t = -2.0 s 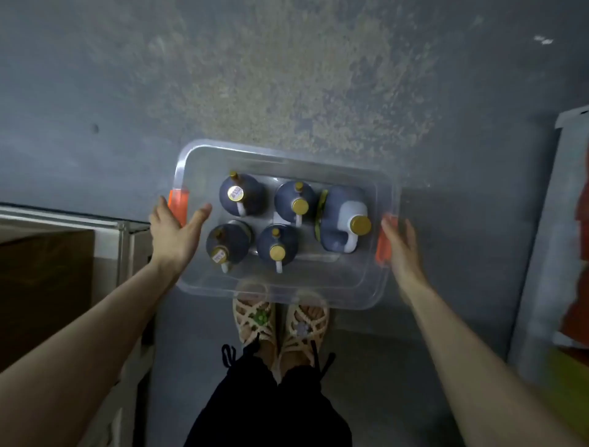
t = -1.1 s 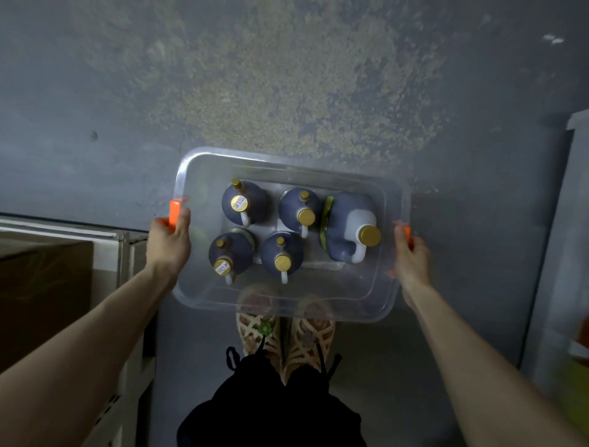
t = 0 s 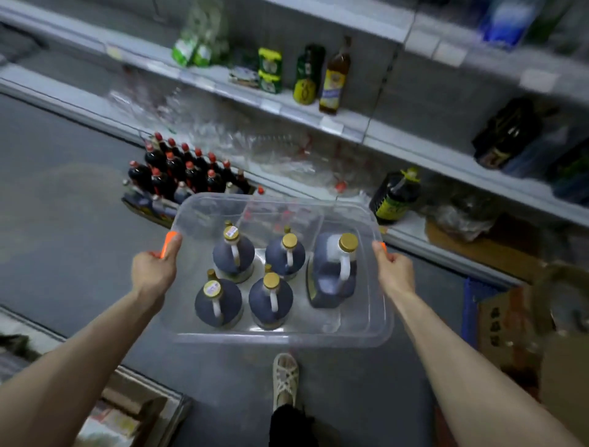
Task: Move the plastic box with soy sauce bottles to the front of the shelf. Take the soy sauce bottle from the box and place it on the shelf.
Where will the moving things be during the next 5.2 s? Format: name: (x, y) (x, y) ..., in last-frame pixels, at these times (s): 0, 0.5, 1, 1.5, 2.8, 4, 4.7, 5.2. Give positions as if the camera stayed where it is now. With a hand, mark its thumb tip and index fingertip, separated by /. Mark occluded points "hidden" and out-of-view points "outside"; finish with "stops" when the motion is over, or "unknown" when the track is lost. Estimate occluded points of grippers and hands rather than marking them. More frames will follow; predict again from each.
clear plastic box with orange handles: (276, 271) (213, 121) (60, 41) outside (39, 92) (94, 143) stops
soy sauce bottle with gold cap and red-yellow label: (285, 255) (212, 104) (51, 23) outside (40, 76) (94, 130) (90, 125) (88, 123)
soy sauce bottle with gold cap and red-yellow label: (271, 299) (216, 158) (77, 83) outside (44, 116) (97, 163) stops
left hand: (178, 229)/(167, 266) (71, 93)/(74, 135) outside outside outside (64, 117)/(61, 127) (55, 113)/(56, 120) (60, 115)/(62, 119)
right hand: (375, 239)/(383, 267) (297, 54)/(303, 86) outside/(158, 20) outside (77, 82)/(72, 92) (121, 136)/(117, 143) (114, 133)/(121, 143) (86, 126)/(90, 132)

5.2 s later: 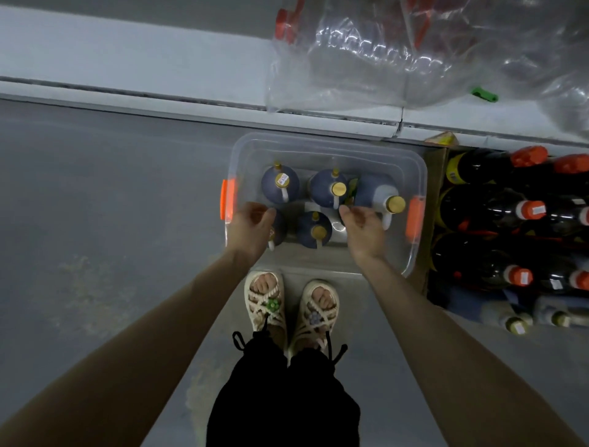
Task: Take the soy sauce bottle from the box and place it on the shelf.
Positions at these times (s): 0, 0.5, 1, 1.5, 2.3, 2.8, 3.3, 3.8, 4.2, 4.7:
soy sauce bottle with gold cap and red-yellow label: (329, 188) (326, 187) (341, 183) hidden hidden hidden hidden hidden hidden hidden
left hand: (269, 206)/(268, 207) (278, 197)/(275, 198) (280, 190)/(278, 188) unknown
right hand: (343, 206)/(345, 212) (330, 183)/(326, 200) (351, 160)/(344, 187) unknown

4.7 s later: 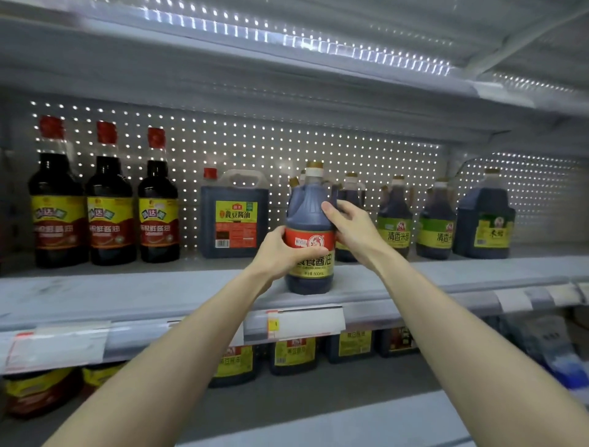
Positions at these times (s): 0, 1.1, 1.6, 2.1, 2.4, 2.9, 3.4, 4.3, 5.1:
soy sauce bottle with gold cap and red-yellow label: (310, 234) (332, 234) stops
left hand: (325, 250)/(305, 230) (338, 260)/(326, 236) (337, 263)/(315, 237) (335, 264)/(322, 237) (336, 263)/(318, 236) (336, 266)/(314, 237) (334, 266)/(312, 239) stops
right hand: (321, 200)/(320, 201) (351, 214)/(338, 216) (350, 223)/(335, 227) (354, 229)/(340, 229) (354, 229)/(342, 228) (354, 231)/(342, 229) (353, 234)/(344, 231) stops

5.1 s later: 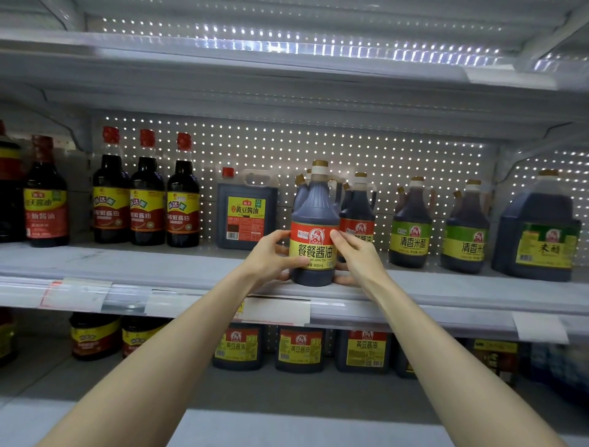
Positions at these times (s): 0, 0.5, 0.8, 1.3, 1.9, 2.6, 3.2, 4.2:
left hand: (307, 259)/(297, 232) (306, 259)/(296, 233) (306, 259)/(296, 233) (295, 238)/(275, 216) (150, 258)/(139, 229) outside outside outside
right hand: (332, 232)/(332, 229) (331, 231)/(332, 228) (330, 231)/(332, 228) (342, 219)/(347, 214) (223, 231)/(232, 226) outside outside outside

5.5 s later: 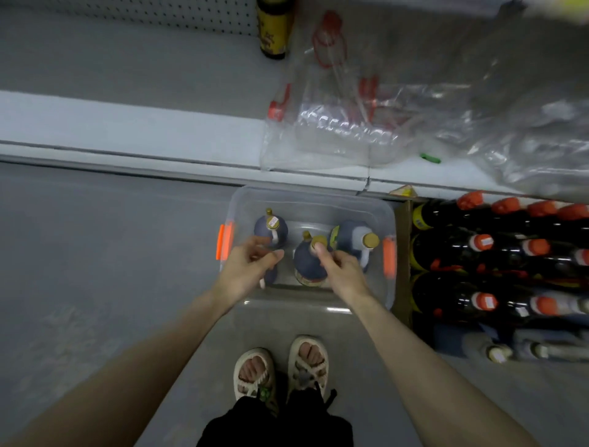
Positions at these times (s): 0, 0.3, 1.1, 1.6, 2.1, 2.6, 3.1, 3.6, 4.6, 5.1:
soy sauce bottle with gold cap and red-yellow label: (311, 260) (412, 164) hidden hidden hidden hidden hidden hidden hidden hidden
left hand: (280, 251)/(275, 242) (373, 152)/(327, 127) unknown
right hand: (316, 242)/(319, 264) (452, 77)/(436, 179) unknown

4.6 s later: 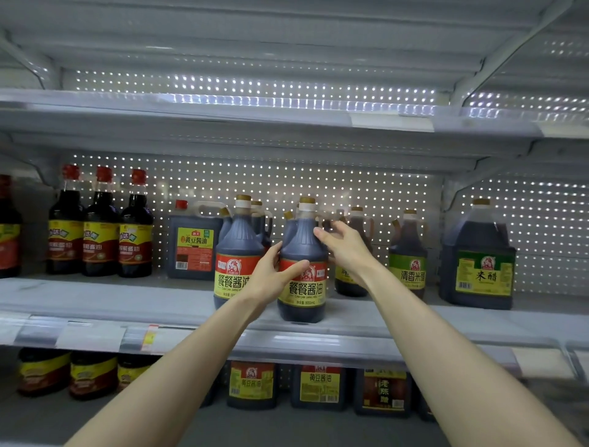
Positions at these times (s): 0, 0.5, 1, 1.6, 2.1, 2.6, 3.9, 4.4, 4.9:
left hand: (307, 262)/(289, 241) (293, 273)/(282, 255) (293, 274)/(282, 258) (287, 274)/(280, 258) (288, 275)/(281, 261) (289, 279)/(279, 262) stops
right hand: (314, 229)/(330, 219) (319, 262)/(322, 251) (318, 268)/(317, 259) (313, 267)/(315, 259) (313, 269)/(315, 261) (314, 268)/(318, 257) (314, 271)/(319, 260) (315, 271)/(320, 261) (316, 268)/(325, 257)

